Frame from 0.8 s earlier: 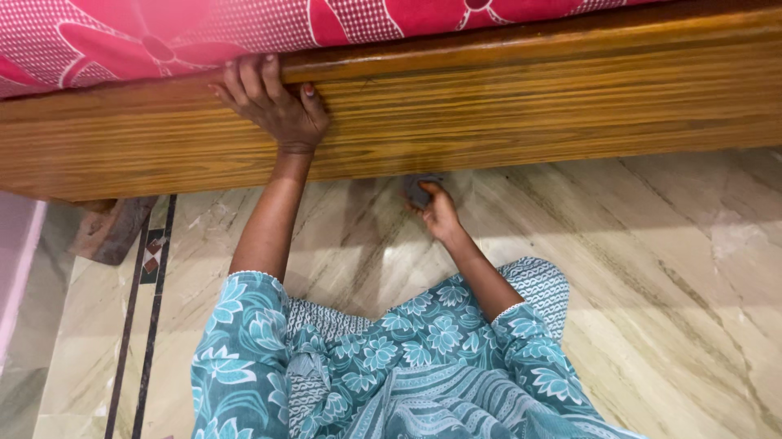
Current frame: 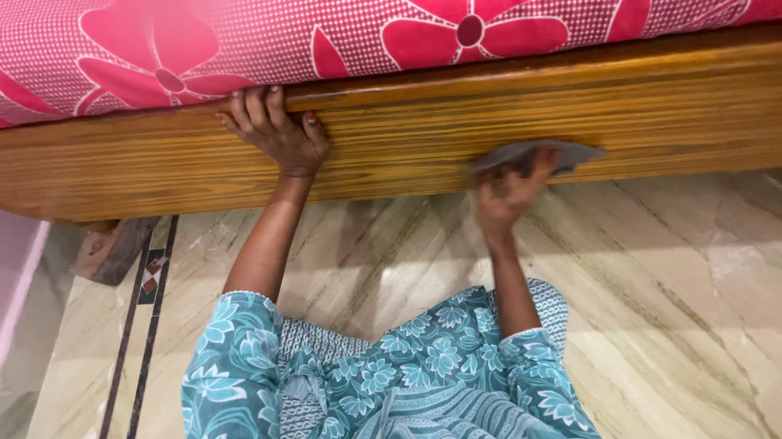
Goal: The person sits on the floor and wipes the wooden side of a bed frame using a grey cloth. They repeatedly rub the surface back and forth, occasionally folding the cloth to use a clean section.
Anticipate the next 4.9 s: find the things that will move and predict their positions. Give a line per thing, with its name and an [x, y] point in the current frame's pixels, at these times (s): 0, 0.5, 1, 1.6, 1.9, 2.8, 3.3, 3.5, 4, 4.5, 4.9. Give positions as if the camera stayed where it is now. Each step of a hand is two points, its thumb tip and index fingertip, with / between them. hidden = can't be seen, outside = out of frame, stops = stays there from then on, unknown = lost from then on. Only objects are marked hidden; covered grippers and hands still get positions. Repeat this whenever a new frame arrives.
grey cloth: [535, 157] [500, 172] [577, 177] [463, 161] [572, 100] [529, 182] [406, 153] [374, 138] [380, 95] [725, 40] outside
right hand: [487, 166]/[497, 158] [470, 171]/[472, 153] [561, 182]/[603, 167] [425, 176]/[440, 157] [511, 112]/[565, 83] [508, 183]/[562, 179] [374, 177]/[372, 156] [356, 162]/[346, 139] [371, 120]/[349, 97] [668, 65]/[706, 31] outside

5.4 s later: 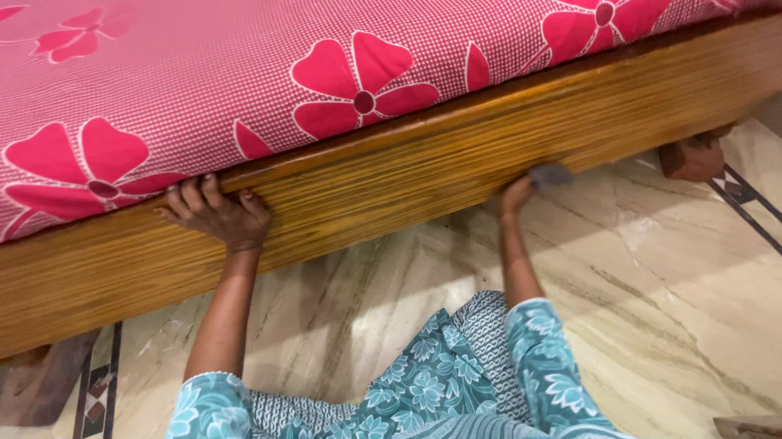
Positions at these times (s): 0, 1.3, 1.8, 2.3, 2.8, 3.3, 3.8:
grey cloth: [549, 176] [452, 176] [351, 229] [341, 322] [369, 321] [351, 323] [350, 334]
left hand: [244, 189]/[209, 173] [267, 340]/[269, 326] [292, 342]/[290, 333] [303, 343]/[335, 334] [334, 340]/[335, 338] [328, 342]/[322, 329] [318, 344]/[318, 340]
right hand: [540, 165]/[535, 156] [437, 182]/[462, 162] [342, 212]/[331, 209] [360, 300]/[351, 297] [404, 306]/[381, 310] [392, 299]/[386, 298] [380, 321]/[386, 317]

